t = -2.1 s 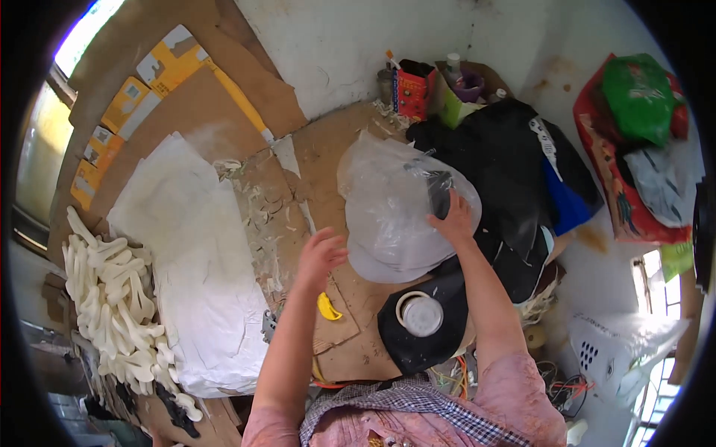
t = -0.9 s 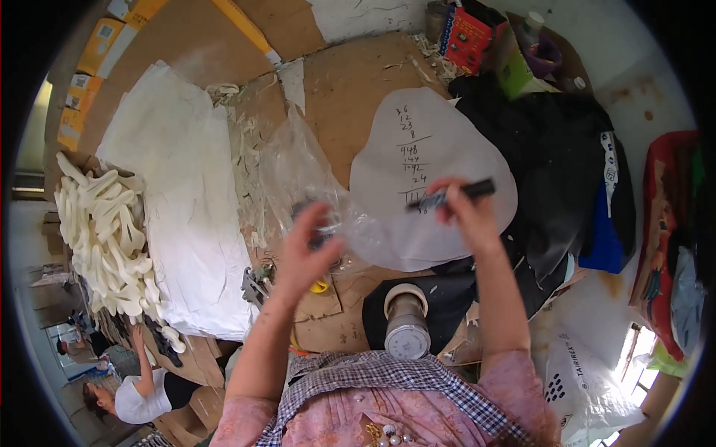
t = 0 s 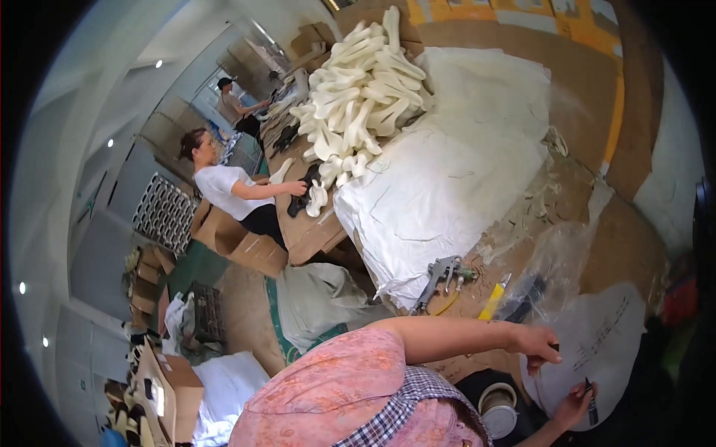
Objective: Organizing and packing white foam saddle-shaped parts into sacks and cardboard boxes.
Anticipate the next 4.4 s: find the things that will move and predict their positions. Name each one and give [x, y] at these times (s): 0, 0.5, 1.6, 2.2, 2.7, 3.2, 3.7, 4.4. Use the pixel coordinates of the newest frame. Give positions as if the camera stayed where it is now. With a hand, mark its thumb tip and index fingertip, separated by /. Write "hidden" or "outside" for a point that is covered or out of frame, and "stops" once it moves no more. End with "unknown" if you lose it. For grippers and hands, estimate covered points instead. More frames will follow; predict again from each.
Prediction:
black marker pen: [591, 405] [600, 403] [577, 408] [576, 407] [576, 406] [575, 409] [577, 412] [583, 433]
black marker cap: [555, 346] [547, 348] [552, 382] [552, 382] [552, 382] [551, 381] [552, 381] [566, 378]
left hand: [559, 362]/[543, 364] [551, 359]/[541, 362] [547, 387]/[554, 378] [548, 388]/[554, 378] [548, 387]/[554, 378] [547, 387]/[555, 378] [547, 386]/[555, 378] [564, 388]/[570, 383]
right hand: [591, 397]/[594, 385] [603, 394]/[606, 384] [573, 389]/[578, 389] [572, 390]/[579, 388] [572, 389]/[579, 388] [571, 391]/[577, 390] [575, 394]/[581, 393] [576, 426]/[581, 423]

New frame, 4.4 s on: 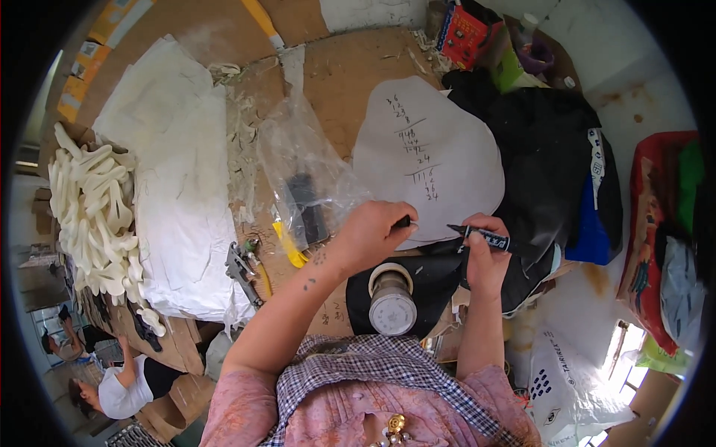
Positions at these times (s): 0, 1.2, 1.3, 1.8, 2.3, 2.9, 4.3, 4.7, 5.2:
black marker pen: [483, 237] [452, 273] [450, 275] [452, 279] [452, 278] [487, 268] [392, 350] [442, 334] outside
black marker cap: [402, 222] [374, 261] [375, 262] [375, 265] [373, 268] [181, 329] hidden [168, 323] [202, 318]
left hand: [412, 230]/[412, 220] [388, 266]/[387, 257] [388, 267]/[388, 258] [388, 271]/[389, 262] [387, 274]/[387, 264] [178, 358]/[237, 380] unknown
right hand: [473, 233]/[476, 225] [433, 277]/[440, 257] [429, 280]/[436, 261] [428, 285]/[433, 265] [431, 284]/[436, 266] [466, 268]/[470, 251] [343, 345]/[350, 332] [400, 325]/[401, 303] outside

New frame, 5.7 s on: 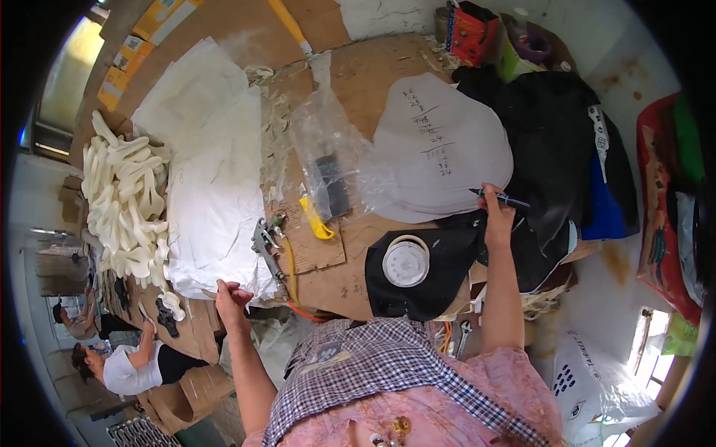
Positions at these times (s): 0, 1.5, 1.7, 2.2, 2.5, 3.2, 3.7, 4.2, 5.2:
black marker pen: [503, 199] [475, 170] [473, 171] [470, 172] [467, 172] [473, 171] [475, 170] [474, 170] [466, 203]
black marker cap: hidden hidden [276, 341] [274, 335] [273, 334] [275, 331] [275, 330] [274, 329] [288, 258]
left hand: [216, 283]/[234, 286] [276, 342]/[279, 344] [273, 337]/[278, 339] [280, 329]/[283, 332] [280, 329]/[283, 332] [282, 327]/[285, 329] [282, 325]/[285, 328] [281, 324]/[284, 327] [302, 251]/[304, 261]
right hand: [488, 187]/[485, 184] [455, 165]/[459, 161] [452, 165]/[456, 160] [449, 168]/[454, 161] [446, 169]/[451, 163] [453, 165]/[459, 159] [455, 164]/[459, 161] [455, 164]/[460, 160] [452, 205]/[451, 192]

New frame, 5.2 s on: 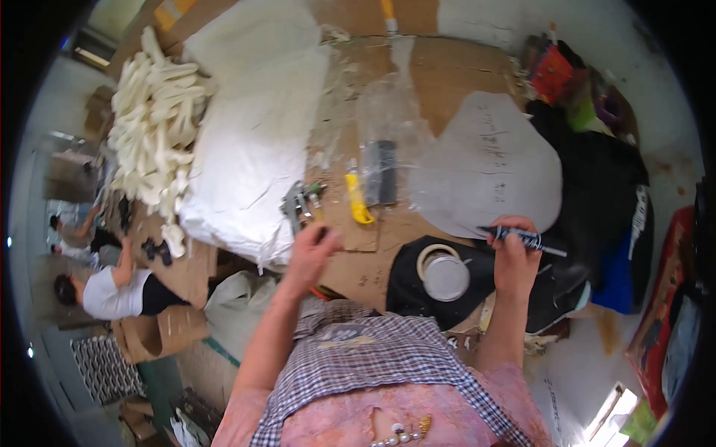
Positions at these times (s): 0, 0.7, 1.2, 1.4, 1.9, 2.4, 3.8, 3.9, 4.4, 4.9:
black marker pen: [518, 237] [418, 273] [449, 256] [492, 201] [543, 173] [543, 173] hidden hidden hidden hidden
black marker cap: [321, 234] [363, 293] [375, 265] [450, 231] hidden hidden hidden hidden hidden hidden
metal spray gun with hoses: [296, 208] [296, 208] [296, 208] [296, 208] [295, 208] [306, 230] [350, 236] [348, 240] hidden hidden
left hand: [338, 231]/[336, 241] [381, 305]/[385, 290] [388, 277]/[382, 264] [391, 270]/[390, 248] [300, 242]/[288, 243] [325, 252]/[322, 256] [317, 265]/[320, 270] [287, 281]/[289, 284] [251, 346]/[256, 349] [270, 354]/[271, 355]
right hand: [506, 235]/[507, 222] [380, 297]/[376, 280] [403, 271]/[400, 251] [462, 204]/[460, 210] [541, 206]/[542, 196] [327, 268]/[330, 255] [396, 296]/[394, 282] [392, 296]/[393, 279] [263, 274]/[259, 258] [247, 285]/[246, 281]

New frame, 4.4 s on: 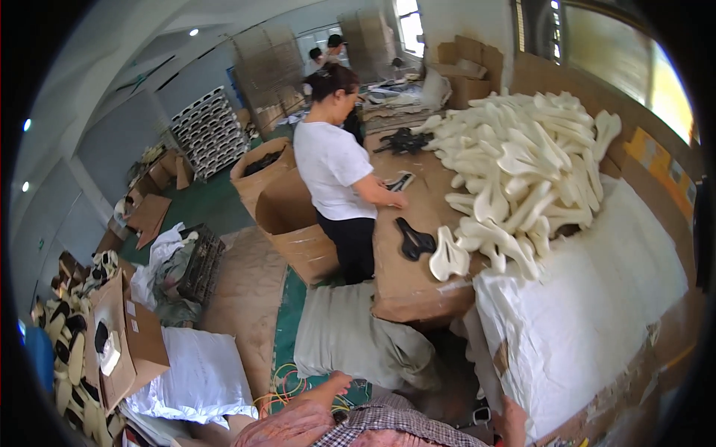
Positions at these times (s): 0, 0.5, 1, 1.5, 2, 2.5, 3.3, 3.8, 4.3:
grey-green woven sack: [358, 337] [358, 337] [358, 337] [358, 337] [358, 337] [358, 337] [355, 333] [334, 316] [329, 331]
left hand: [353, 378]/[351, 382] [348, 394]/[346, 394] [370, 399]/[372, 401] [385, 414]/[385, 418] [397, 404]/[398, 407] [380, 381]/[382, 383] [402, 362]/[411, 379] [332, 347]/[336, 345] [290, 372]/[292, 364]
right hand: [493, 415]/[504, 401] [434, 363]/[433, 355] [408, 368]/[412, 366] [410, 398]/[410, 397] [427, 412]/[429, 412] [432, 404]/[434, 405] [417, 374]/[420, 364] [379, 351]/[377, 344] [372, 340]/[370, 342]

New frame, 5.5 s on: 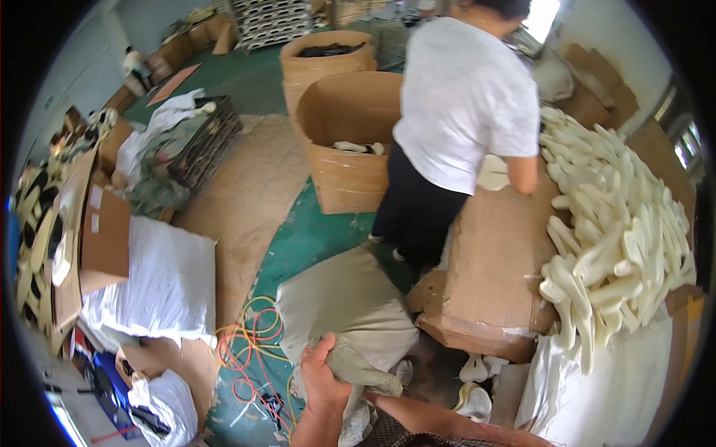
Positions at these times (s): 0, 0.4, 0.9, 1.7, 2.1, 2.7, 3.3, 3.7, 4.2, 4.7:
grey-green woven sack: [345, 313] [358, 317] [361, 296] [406, 316] [405, 323] stops
stack of white foam saddles: hidden hidden hidden hidden hidden [412, 383] [407, 396] [413, 410] [450, 393] [591, 392]
left hand: [329, 337]/[332, 330] [295, 317]/[306, 311] [277, 319]/[284, 310] [293, 310]/[311, 306] [365, 340]/[365, 329] [403, 388]/[386, 384] [392, 398]/[392, 400] [374, 410]/[372, 403] [399, 412]/[402, 387] [576, 381]/[586, 369]
right hand: [413, 402]/[410, 397] [383, 377]/[384, 372] [456, 293]/[447, 289] [480, 297]/[466, 293] [427, 378]/[413, 364] [427, 375]/[436, 367] [416, 401]/[415, 390] [430, 415]/[423, 404] [478, 415]/[463, 368] [588, 414]/[600, 384]

